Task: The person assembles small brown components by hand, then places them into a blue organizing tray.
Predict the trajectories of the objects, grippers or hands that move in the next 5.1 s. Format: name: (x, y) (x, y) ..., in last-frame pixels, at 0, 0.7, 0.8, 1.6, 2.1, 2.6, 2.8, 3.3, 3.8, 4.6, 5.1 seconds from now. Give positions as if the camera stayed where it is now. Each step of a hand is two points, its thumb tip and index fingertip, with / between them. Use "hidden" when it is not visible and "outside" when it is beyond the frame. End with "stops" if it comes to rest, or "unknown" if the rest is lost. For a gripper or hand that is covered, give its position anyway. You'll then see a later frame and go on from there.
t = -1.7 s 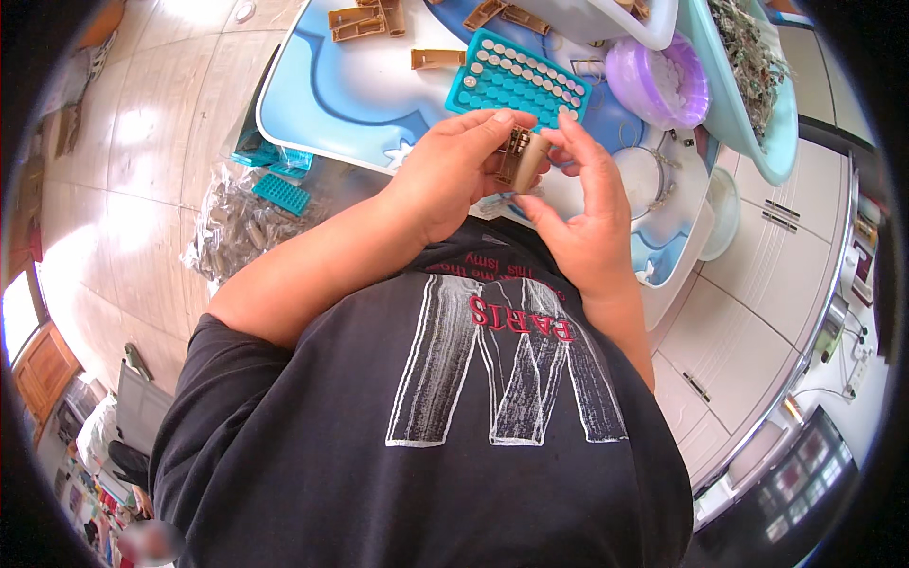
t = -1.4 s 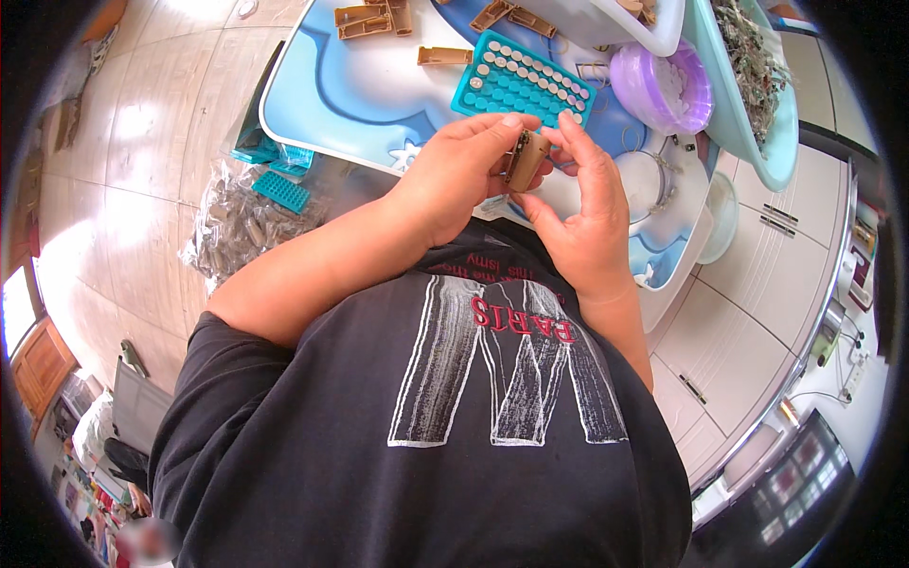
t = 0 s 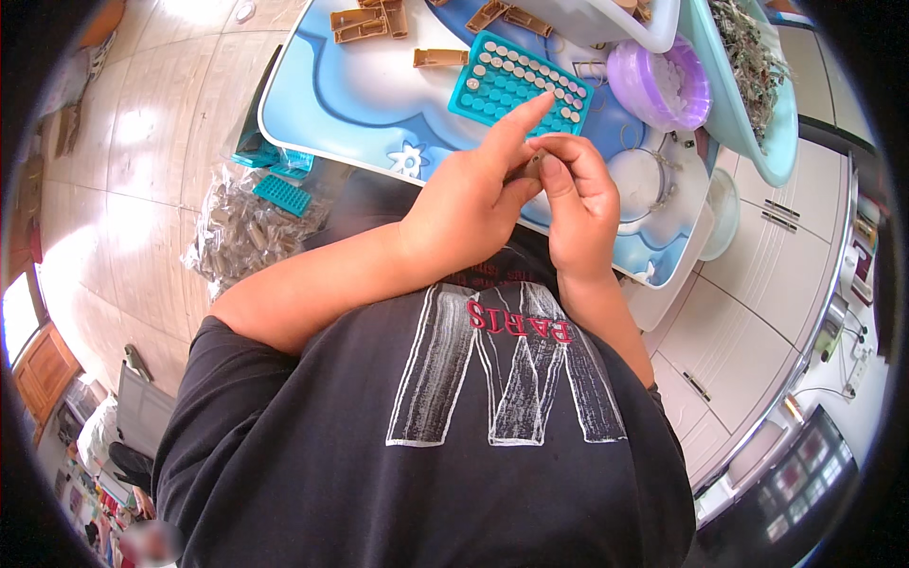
brown plastic battery case with light wire: (531, 168) (528, 141) (525, 137) (503, 160) (513, 168) (514, 160) (517, 157) (515, 163) (516, 171) (522, 172) (524, 167)
left hand: (535, 185)/(542, 107) (531, 138)/(540, 107) (527, 137)/(536, 106) (511, 129)/(524, 121) (507, 131)/(529, 140) (508, 130)/(532, 141) (511, 125)/(533, 134) (512, 133)/(532, 144) (516, 137)/(533, 149) (513, 138)/(539, 145) (514, 133)/(540, 140)
right hand: (545, 159)/(536, 148) (521, 170)/(524, 173) (521, 170)/(521, 174) (646, 61)/(646, 51) (650, 87)/(644, 83) (561, 152)/(557, 125) (566, 154)/(575, 118) (553, 161)/(562, 133) (548, 165)/(554, 134) (548, 166)/(556, 158) (549, 161)/(556, 155)

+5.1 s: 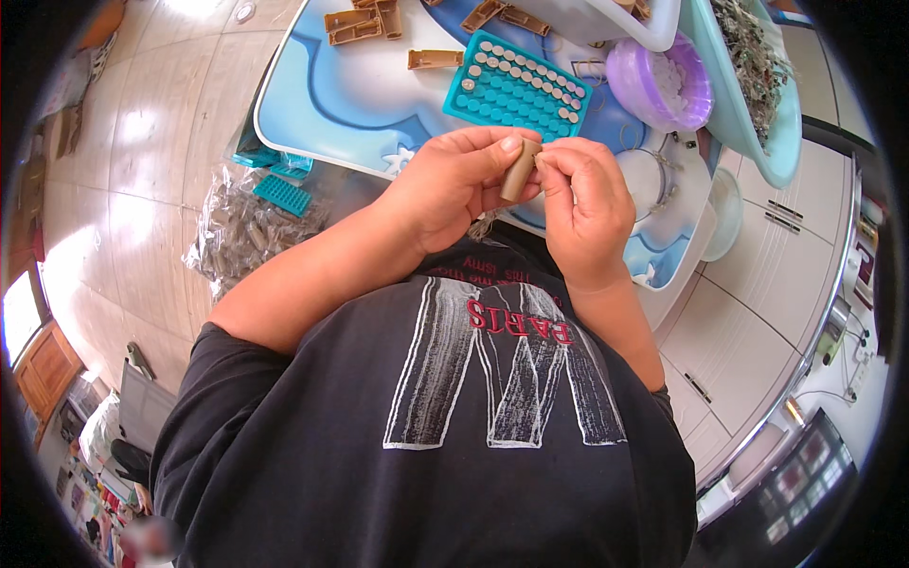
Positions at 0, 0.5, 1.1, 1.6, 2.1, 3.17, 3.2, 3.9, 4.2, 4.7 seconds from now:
brown plastic battery case with light wire: (520, 169) (520, 193) hidden hidden hidden hidden hidden hidden hidden hidden
brown plastic case base: (349, 20) (349, 20) (349, 20) (356, 6) (451, 92) hidden hidden (500, 173) (513, 174) (518, 169)
coiled fairy light wire: hidden hidden (658, 183) (658, 183) (657, 180) (527, 166) (529, 170) (505, 231) (490, 222) (489, 221)
left hand: (509, 135)/(537, 141) (522, 144)/(536, 147) (323, 20)/(315, 8) (361, 23)/(355, 18) (466, 97)/(475, 86) (522, 144)/(527, 160) (522, 145)/(528, 162) (510, 135)/(536, 145) stops
right hand: (545, 163)/(551, 158) (549, 170)/(543, 151) (706, 291)/(698, 286) (701, 267)/(704, 265) (673, 150)/(679, 151) (558, 188)/(564, 182) (558, 185)/(565, 179) (550, 175)/(561, 175) (546, 168)/(556, 167) (544, 163)/(558, 163)

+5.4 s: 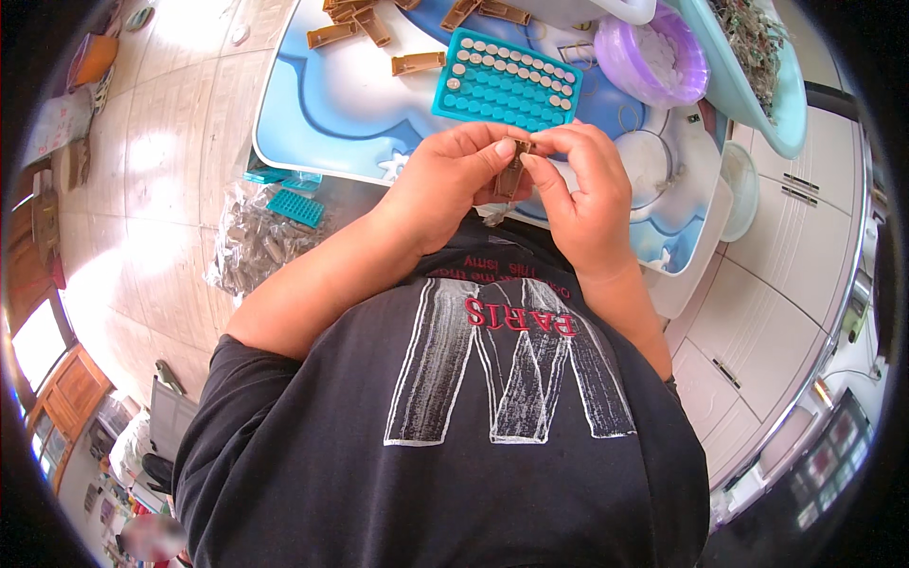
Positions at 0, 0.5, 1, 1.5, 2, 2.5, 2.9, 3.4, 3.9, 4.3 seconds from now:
brown plastic case base: (511, 169) (500, 132) (503, 135) (500, 145) (495, 148) (493, 145) (492, 145) (495, 142) (494, 143) (484, 146)
coiled fairy light wire: (493, 216) (504, 187) (515, 203) (490, 204) (483, 209) (496, 207) stops
silver button cell battery: (555, 99) (555, 99) (555, 99) (555, 99) (555, 99) (546, 106) (499, 127) hidden hidden hidden
silver button cell battery: (565, 104) (565, 104) (565, 104) (565, 104) (565, 104) (567, 103) (568, 103) (569, 103) (508, 124) hidden
left hand: (507, 138)/(532, 144) (487, 106)/(506, 101) (487, 106)/(507, 101) (490, 116)/(505, 116) (485, 117)/(504, 117) (486, 115)/(504, 122) (486, 114)/(503, 120) (487, 111)/(506, 121) (486, 111)/(505, 121) (478, 117)/(496, 125)
right hand: (528, 162)/(546, 150) (510, 181)/(546, 147) (513, 176)/(535, 152) (502, 185)/(503, 164) (534, 150)/(536, 135) (551, 113)/(561, 107) (512, 138)/(522, 134) (576, 111)/(583, 107) (524, 132)/(536, 126) (509, 124)/(516, 111)

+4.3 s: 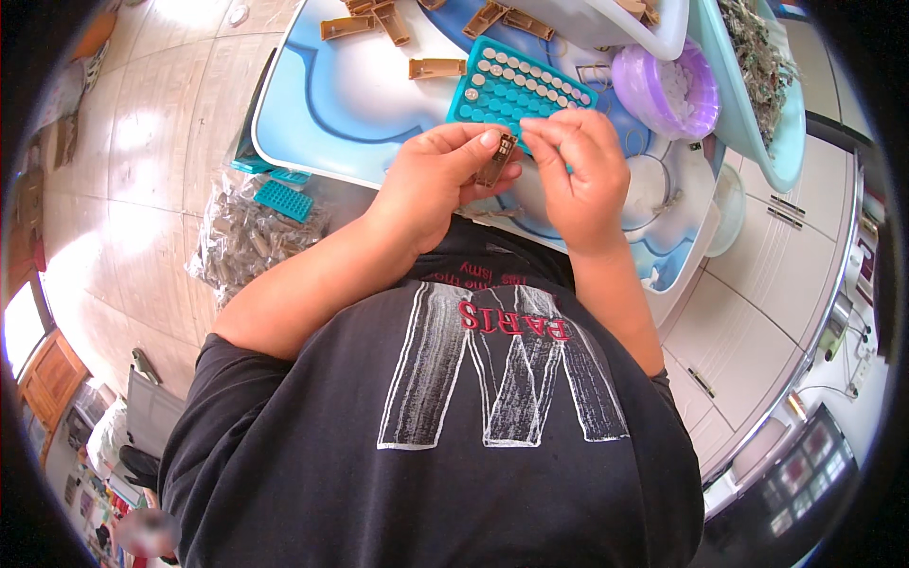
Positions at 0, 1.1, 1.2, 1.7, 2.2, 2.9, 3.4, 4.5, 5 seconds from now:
brown plastic case base: (496, 160) (474, 153) (475, 155) (468, 156) (464, 153) (523, 171) (533, 173) (543, 171) (561, 190)
brown plastic case cover: (436, 68) (436, 68) (436, 68) (436, 68) (509, 73) (614, 180) (614, 180) (552, 168) (575, 192)
coiled fairy light wire: (494, 213) (472, 211) (471, 213) (466, 212) (455, 217) (503, 224) (505, 228) hidden hidden
left hand: (494, 131)/(509, 139) (467, 125)/(483, 134) (467, 126)/(483, 135) (463, 125)/(483, 133) (463, 126)/(481, 135) (534, 137)/(540, 145) (541, 142)/(547, 152) (556, 168)/(561, 147) (559, 211)/(570, 121)
right hand: (524, 141)/(534, 130) (497, 140)/(506, 132) (495, 142)/(503, 134) (485, 104)/(489, 81) (542, 89)/(549, 85) (549, 212)/(561, 194) (592, 193)/(637, 154) (537, 209)/(574, 150) (567, 194)/(570, 166)

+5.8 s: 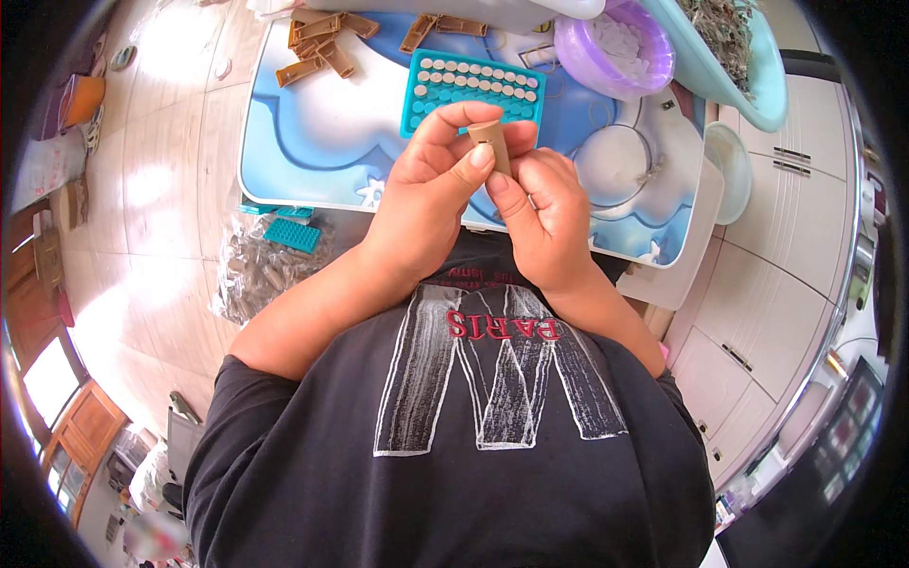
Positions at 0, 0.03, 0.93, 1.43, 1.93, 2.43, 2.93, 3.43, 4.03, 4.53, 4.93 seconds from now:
brown plastic case cover: (491, 148) (492, 146) (480, 165) (489, 176) (493, 177) (491, 178) (492, 181) (501, 201) hidden hidden hidden
brown plastic case base: (418, 33) (418, 33) (418, 33) (418, 33) (418, 33) (418, 33) (418, 33) (418, 33) (413, 24) (404, 29) (473, 139)
coiled fairy light wire: hidden hidden (448, 218) (468, 237) (470, 236) (469, 237) (467, 239) (451, 244) hidden hidden hidden
left hand: (489, 146)/(497, 111) (489, 145)/(496, 111) (480, 142)/(493, 123) (476, 144)/(509, 145) (483, 144)/(517, 147) (486, 145)/(513, 146) (487, 148)/(502, 152) (496, 156)/(514, 170) (425, 27)/(399, 15) (405, 35)/(415, 21) (511, 138)/(508, 146)
right hand: (488, 180)/(505, 187) (488, 180)/(504, 185) (605, 37)/(605, 28) (557, 134)/(559, 128) (520, 164)/(528, 157) (518, 162)/(526, 157) (519, 163)/(527, 157) (528, 198)/(532, 157) (723, 249)/(717, 252) (690, 162)/(692, 159) (646, 133)/(654, 137)

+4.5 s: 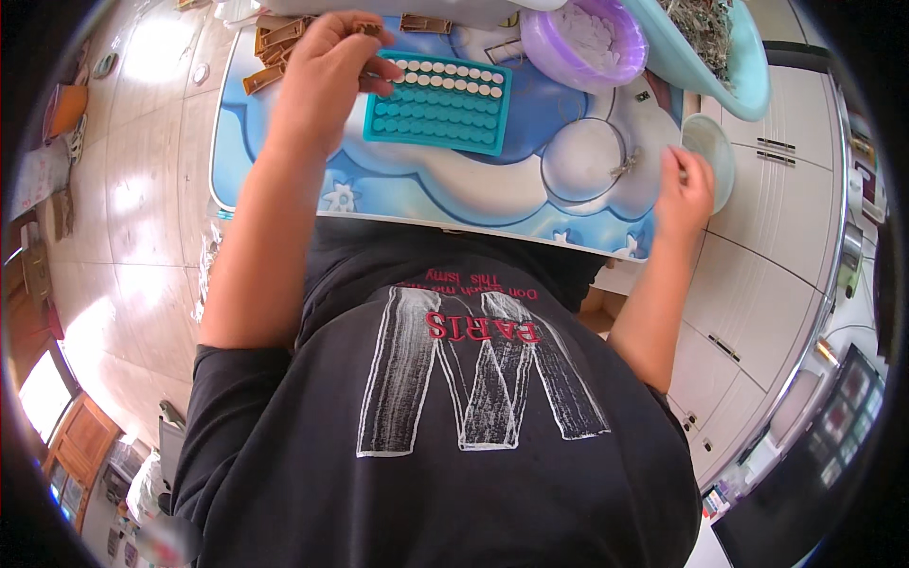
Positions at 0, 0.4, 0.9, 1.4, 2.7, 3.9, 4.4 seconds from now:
brown plastic case base: (368, 30) (437, 139) (452, 152) (440, 158) (453, 172) (440, 165) (432, 152)
coiled fairy light wire: (625, 166) (622, 173) (472, 160) (416, 236) (409, 288) (399, 262) (408, 253)
left hand: (369, 35)/(381, 20) (475, 137)/(474, 144) (489, 149)/(494, 154) (489, 164)/(489, 165) (438, 133)/(484, 127) (432, 132)/(461, 123) (420, 120)/(443, 107)
right hand: (671, 155)/(673, 153) (623, 127)/(632, 131) (499, 188)/(514, 188) (504, 162)/(506, 146) (478, 153)/(483, 142) (463, 156)/(463, 137) (446, 186)/(457, 173)

